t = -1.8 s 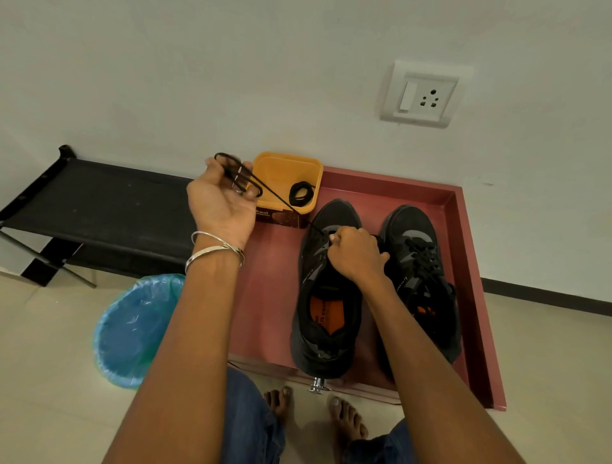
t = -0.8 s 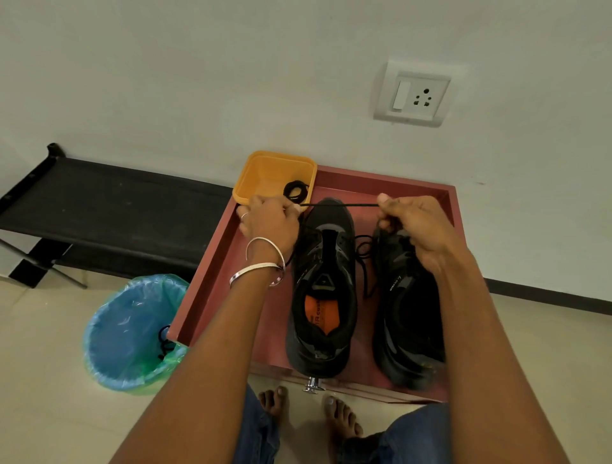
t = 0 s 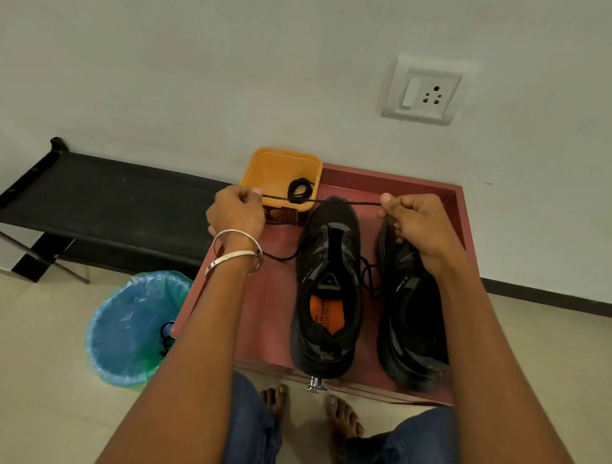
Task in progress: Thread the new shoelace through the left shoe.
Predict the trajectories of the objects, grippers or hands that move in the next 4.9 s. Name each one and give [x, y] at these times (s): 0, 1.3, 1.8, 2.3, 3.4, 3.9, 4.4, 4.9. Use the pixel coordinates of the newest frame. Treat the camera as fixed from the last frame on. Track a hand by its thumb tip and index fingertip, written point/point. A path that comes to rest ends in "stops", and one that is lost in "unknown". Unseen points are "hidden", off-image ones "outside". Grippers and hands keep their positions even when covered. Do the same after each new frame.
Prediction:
black shoelace: [320, 201] [337, 205] [318, 179] [309, 223] [263, 241] [266, 246] stops
left hand: [255, 186]/[257, 192] [322, 198]/[326, 204] [268, 165]/[280, 177] [262, 192]/[264, 206] [338, 217]/[334, 222] [338, 232]/[334, 231] [341, 232]/[342, 236] [334, 230]/[340, 231]
right hand: [382, 192]/[376, 216] [353, 196]/[352, 223] [367, 191]/[357, 199] [380, 193]/[372, 204] [339, 222]/[353, 214] [340, 256]/[354, 235] [356, 237]/[355, 234] [354, 238]/[354, 233]

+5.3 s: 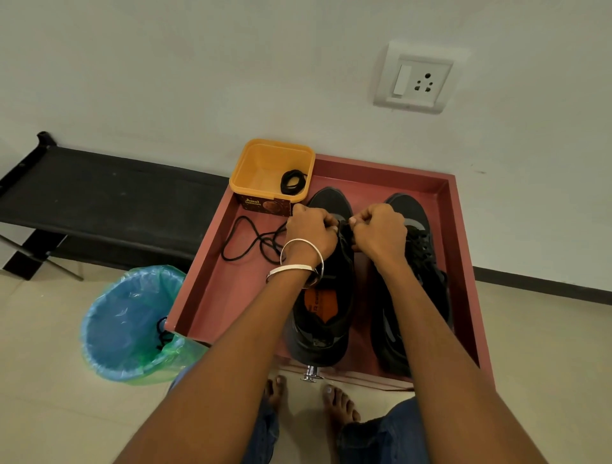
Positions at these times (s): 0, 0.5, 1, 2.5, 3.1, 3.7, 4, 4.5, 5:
black shoelace: [261, 238] [381, 191] [344, 214] [344, 101] [315, 216] [337, 163] [350, 118] [363, 118] [367, 140]
left hand: [333, 227]/[336, 224] [320, 215]/[319, 187] [324, 201]/[329, 202] outside [275, 215]/[269, 232] [341, 242]/[322, 241] [343, 226]/[322, 212] [345, 208]/[345, 195] [340, 207]/[353, 214]
right hand: [351, 219]/[352, 229] [448, 144]/[441, 145] [345, 199]/[344, 201] [330, 198]/[318, 198] [358, 192]/[344, 203] [367, 141]/[347, 144] [417, 77]/[387, 80] [430, 87]/[410, 82] [406, 141]/[396, 140]

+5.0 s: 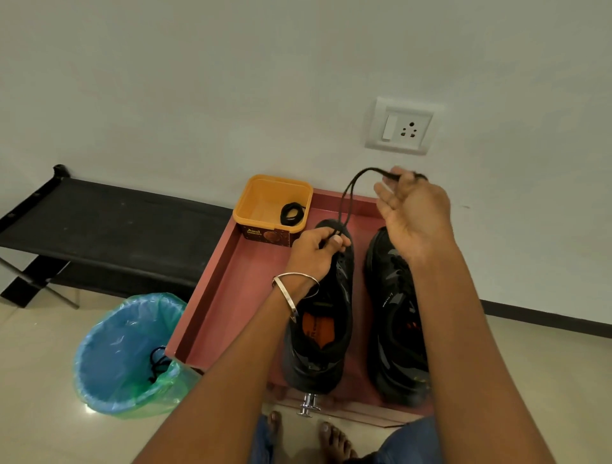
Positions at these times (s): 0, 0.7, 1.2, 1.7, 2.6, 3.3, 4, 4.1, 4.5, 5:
black shoelace: [359, 179] [345, 224] [340, 186] [304, 226] [332, 225] [316, 234] [323, 237] [334, 232] [335, 240] [323, 247]
left hand: [336, 238]/[347, 244] [338, 206]/[346, 214] [337, 154]/[342, 159] [249, 188]/[257, 178] [333, 232]/[337, 228] [312, 221]/[315, 229] [321, 226]/[316, 238] [315, 225]/[313, 237] [285, 233]/[303, 230] [311, 245]/[312, 243]
right hand: [393, 181]/[384, 179] [316, 279]/[337, 284] [319, 275]/[349, 248] [365, 211]/[367, 205] [342, 220]/[340, 210] [319, 254]/[323, 222] [326, 239]/[325, 238] [356, 230]/[355, 232] [383, 247]/[396, 244] [332, 241]/[333, 239]

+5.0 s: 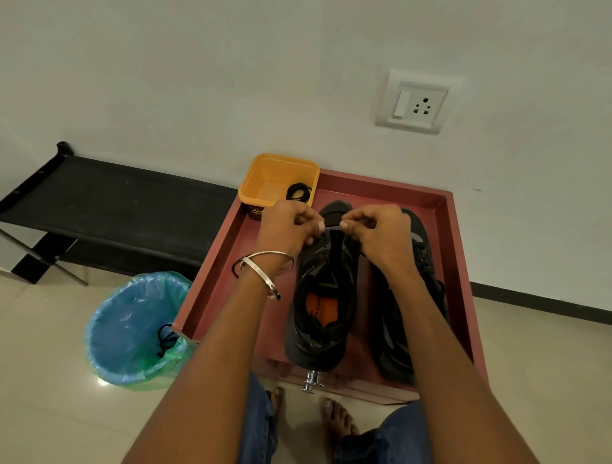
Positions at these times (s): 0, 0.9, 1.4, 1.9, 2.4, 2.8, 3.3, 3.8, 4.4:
black shoelace: [330, 228] [330, 237] [329, 238] [324, 238] [325, 236] [326, 234] [311, 225] [287, 221] [308, 234]
left hand: [318, 225]/[319, 223] [338, 249]/[321, 239] [330, 241]/[320, 231] [314, 236]/[320, 232] [318, 235]/[320, 231] [317, 231]/[319, 232] [305, 223]/[304, 231] [237, 124]/[242, 126] [313, 217]/[311, 229]
right hand: [340, 222]/[340, 219] [340, 233]/[339, 230] [337, 233]/[336, 243] [327, 237]/[323, 246] [332, 229]/[333, 244] [323, 234]/[316, 244] [336, 286]/[347, 280] stops

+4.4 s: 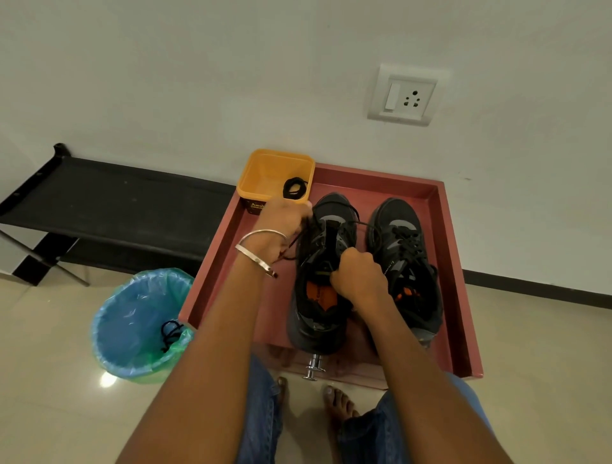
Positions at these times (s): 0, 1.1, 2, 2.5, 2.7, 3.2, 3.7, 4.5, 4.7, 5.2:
black shoelace: [306, 225] [292, 225] [297, 228] [297, 241] [299, 238] [311, 198] [326, 186] [319, 195] [313, 223] [338, 224]
left hand: [310, 208]/[309, 219] [287, 199]/[294, 208] [287, 213]/[279, 215] [303, 216]/[298, 231] [306, 208]/[303, 222] [306, 142]/[319, 140] [273, 183]/[270, 186] [262, 182]/[272, 194] [284, 205]/[283, 210] [346, 216]/[346, 209]
right hand: [335, 270]/[344, 267] [334, 271]/[342, 267] [337, 271]/[342, 268] [335, 271]/[343, 268] [336, 271]/[343, 269] [291, 213]/[303, 198] [388, 177]/[379, 192] [373, 198]/[366, 210] [373, 208]/[358, 212] [348, 204]/[345, 216]

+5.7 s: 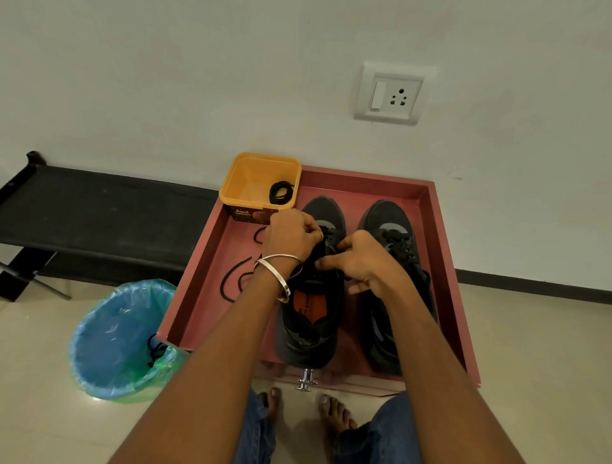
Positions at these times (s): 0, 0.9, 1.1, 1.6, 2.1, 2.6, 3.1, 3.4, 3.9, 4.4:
black shoelace: [256, 258] [257, 262] [258, 259] [259, 262] [335, 235] [370, 209] [338, 233] [378, 181] [332, 240] [348, 226]
left hand: [318, 232]/[320, 233] [325, 240]/[327, 238] [325, 241]/[322, 236] [326, 243]/[324, 236] [327, 261]/[316, 235] [315, 265]/[290, 250] [312, 265]/[289, 249] [312, 266]/[289, 249] [319, 258]/[292, 245] [311, 262]/[294, 247]
right hand: [313, 265]/[335, 252] [327, 256]/[330, 255] [332, 239]/[336, 253] [333, 237]/[335, 239] [349, 226]/[351, 246] [435, 138]/[424, 143] [345, 226]/[349, 244] [441, 117]/[433, 125] [335, 235]/[340, 237] [367, 203]/[366, 219]

